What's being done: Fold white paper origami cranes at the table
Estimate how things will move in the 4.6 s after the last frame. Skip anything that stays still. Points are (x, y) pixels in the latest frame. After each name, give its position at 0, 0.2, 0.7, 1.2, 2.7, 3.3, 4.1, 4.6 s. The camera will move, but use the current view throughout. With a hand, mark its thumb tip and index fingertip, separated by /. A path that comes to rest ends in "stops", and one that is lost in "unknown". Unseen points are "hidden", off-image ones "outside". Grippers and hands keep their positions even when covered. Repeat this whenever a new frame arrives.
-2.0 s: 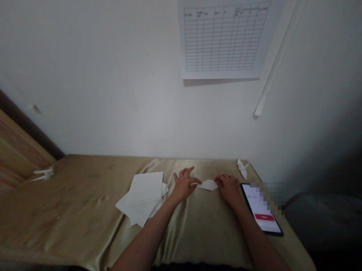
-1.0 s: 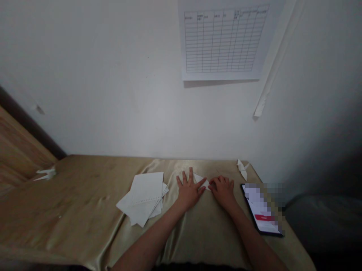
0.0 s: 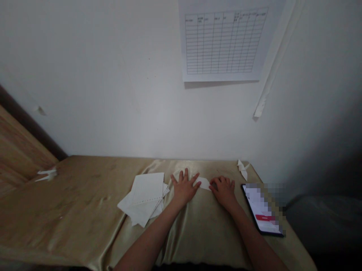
left hand: (201, 183)/(198, 173) (199, 181)/(196, 172) (196, 181)/(191, 167) (203, 189)/(201, 177) (205, 190)/(207, 179) (206, 188)/(203, 176) (198, 183)/(192, 172) (199, 184)/(192, 172)

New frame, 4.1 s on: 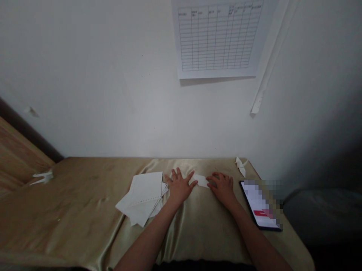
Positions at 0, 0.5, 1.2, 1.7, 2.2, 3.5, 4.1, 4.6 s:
left hand: (197, 181)/(191, 171) (198, 182)/(191, 171) (198, 182)/(189, 169) (195, 181)/(195, 174) (193, 178)/(194, 177) (202, 186)/(203, 175) (202, 186)/(204, 182) (203, 189)/(205, 181)

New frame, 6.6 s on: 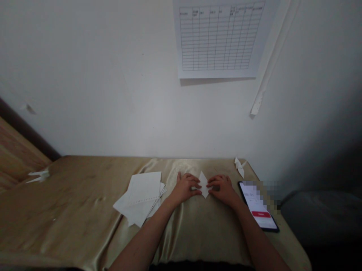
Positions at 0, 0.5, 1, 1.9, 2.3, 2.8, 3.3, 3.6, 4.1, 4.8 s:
left hand: (202, 195)/(201, 189) (202, 192)/(201, 190) (201, 189)/(202, 187) (204, 192)/(202, 181) (199, 185)/(201, 184) (199, 185)/(201, 181) (199, 184)/(199, 184) (200, 184)/(200, 182) stops
right hand: (211, 190)/(207, 188) (209, 189)/(208, 189) (212, 190)/(207, 187) (209, 183)/(207, 184) (209, 184)/(205, 184) (206, 184)/(206, 184) (205, 182)/(207, 183) (205, 183)/(208, 181) (208, 184)/(207, 176) (206, 184)/(207, 180)

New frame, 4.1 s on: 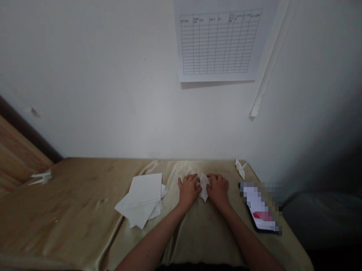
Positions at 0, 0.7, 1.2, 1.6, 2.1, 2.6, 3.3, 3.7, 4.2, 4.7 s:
left hand: (199, 186)/(201, 182) (202, 186)/(201, 180) (198, 187)/(201, 179) (198, 186)/(200, 181) (200, 191)/(201, 183) (204, 197)/(201, 182) (203, 206)/(202, 183) (204, 205)/(201, 184) (203, 186)/(201, 181) (202, 184)/(201, 182)
right hand: (210, 185)/(208, 177) (207, 186)/(208, 182) (209, 186)/(208, 181) (211, 186)/(209, 183) (211, 190)/(208, 186) (209, 189)/(208, 185) (208, 187)/(209, 187) (209, 185)/(208, 186) (205, 187)/(206, 188) (204, 187)/(204, 187)

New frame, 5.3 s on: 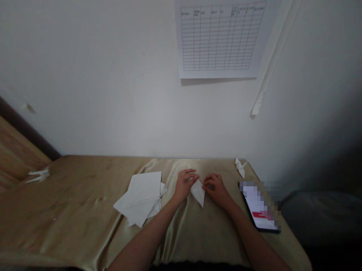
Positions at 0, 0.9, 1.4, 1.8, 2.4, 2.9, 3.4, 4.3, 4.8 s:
partly folded white origami paper: (198, 192) (196, 190) (204, 185) (204, 187) (203, 188) stops
left hand: (197, 177)/(198, 178) (196, 176)/(198, 175) (195, 183)/(198, 180) (197, 189)/(198, 185) (198, 188)/(197, 186) (198, 187)/(196, 186) (197, 186)/(195, 188) (197, 188)/(195, 187) (197, 188)/(195, 184)
right hand: (203, 186)/(203, 187) (204, 186)/(202, 186) (212, 181)/(210, 181) (210, 182)/(209, 182) (208, 184)/(207, 184) (206, 186)/(205, 185) (206, 186)/(205, 186) (197, 190)/(205, 186) (197, 188)/(205, 186)

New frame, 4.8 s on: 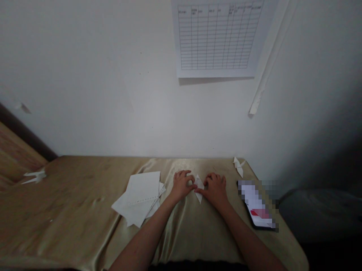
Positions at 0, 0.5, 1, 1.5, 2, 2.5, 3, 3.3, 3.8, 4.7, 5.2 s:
partly folded white origami paper: (199, 187) (199, 188) (199, 188) (199, 188) (199, 188) (201, 190) (203, 192) stops
left hand: (196, 187)/(194, 183) (196, 187)/(193, 184) (196, 187)/(193, 184) (196, 188)/(193, 183) (196, 187)/(193, 184) (198, 189)/(195, 186) (200, 188)/(198, 186) (201, 188)/(199, 187) stops
right hand: (196, 187)/(204, 185) (194, 188)/(204, 186) (196, 193)/(204, 185) (198, 196)/(205, 185) (200, 203)/(204, 186) (204, 187)/(204, 183) (206, 183)/(206, 183) (206, 182)/(205, 180) (206, 182)/(205, 181) (205, 180)/(204, 178) (208, 179)/(207, 180)

